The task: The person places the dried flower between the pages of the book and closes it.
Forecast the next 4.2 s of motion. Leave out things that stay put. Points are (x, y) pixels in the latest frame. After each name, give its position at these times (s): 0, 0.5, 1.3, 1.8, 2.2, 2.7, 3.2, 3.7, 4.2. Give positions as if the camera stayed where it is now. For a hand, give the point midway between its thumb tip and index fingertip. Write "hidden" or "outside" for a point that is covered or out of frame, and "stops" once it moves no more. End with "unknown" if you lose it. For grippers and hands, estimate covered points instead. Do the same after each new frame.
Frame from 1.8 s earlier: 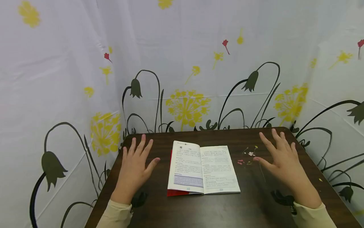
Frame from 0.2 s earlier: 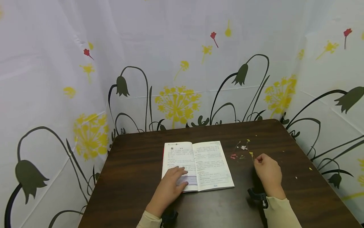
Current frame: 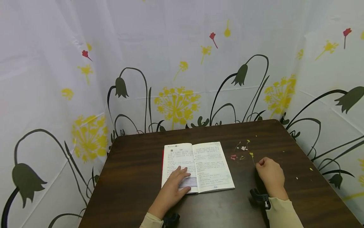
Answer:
long-stemmed yellow dried flower: (252, 156) (249, 156) (255, 153) (244, 150) (232, 147) (211, 153) (197, 160) stops
right hand: (250, 164) (247, 169) (247, 166) (240, 160) (229, 157) (207, 162) (196, 166) (196, 175) (193, 175)

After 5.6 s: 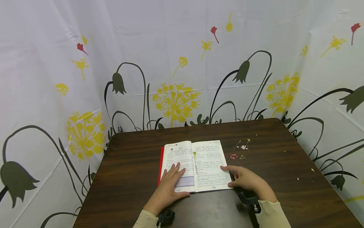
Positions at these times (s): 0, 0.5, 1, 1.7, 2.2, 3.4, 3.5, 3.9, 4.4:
right hand: (217, 175) (214, 173) (213, 162) (209, 159) (191, 174) (185, 187) (185, 187) (186, 186) (188, 185)

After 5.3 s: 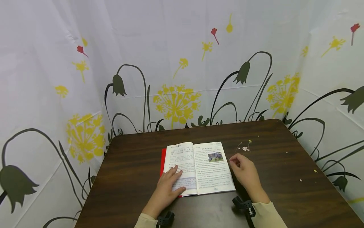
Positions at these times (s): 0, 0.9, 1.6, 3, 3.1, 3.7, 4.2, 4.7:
pink dried flower: hidden (235, 160) (236, 161) (214, 159) (209, 158) (201, 162) (197, 165) (197, 164)
left hand: (177, 179) (177, 180) (178, 180) (178, 180) (179, 181) (183, 183) stops
right hand: (221, 161) (232, 163) (232, 167) (210, 162) (203, 161) (197, 166) (194, 167) (192, 168)

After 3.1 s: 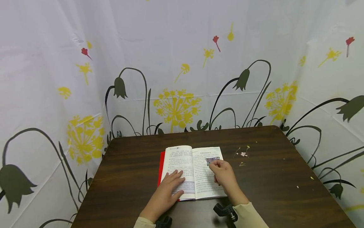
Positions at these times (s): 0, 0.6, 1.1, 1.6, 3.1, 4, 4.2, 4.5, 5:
pink dried flower: (208, 162) (199, 166) (196, 169) stops
right hand: (202, 165) (195, 169) (192, 171) (191, 171) (218, 182) (214, 180) (213, 175) (216, 168) (215, 172)

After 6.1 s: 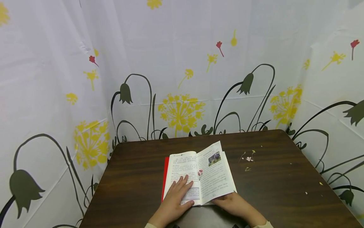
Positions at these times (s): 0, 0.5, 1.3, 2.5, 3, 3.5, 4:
right hand: (201, 192) (199, 198) (194, 201) (193, 201) (194, 200) (224, 176) (232, 173)

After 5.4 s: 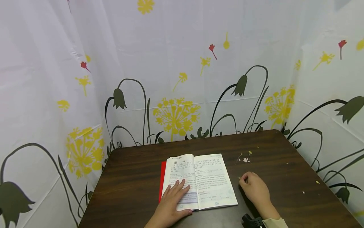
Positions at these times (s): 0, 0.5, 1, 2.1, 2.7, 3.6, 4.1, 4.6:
small yellowish-green dried sprig: (240, 178) (234, 177) (232, 174) (199, 181) (198, 184) stops
right hand: (234, 179) (229, 174) (226, 173) (193, 181) (196, 182) (210, 191) (218, 193) (219, 193)

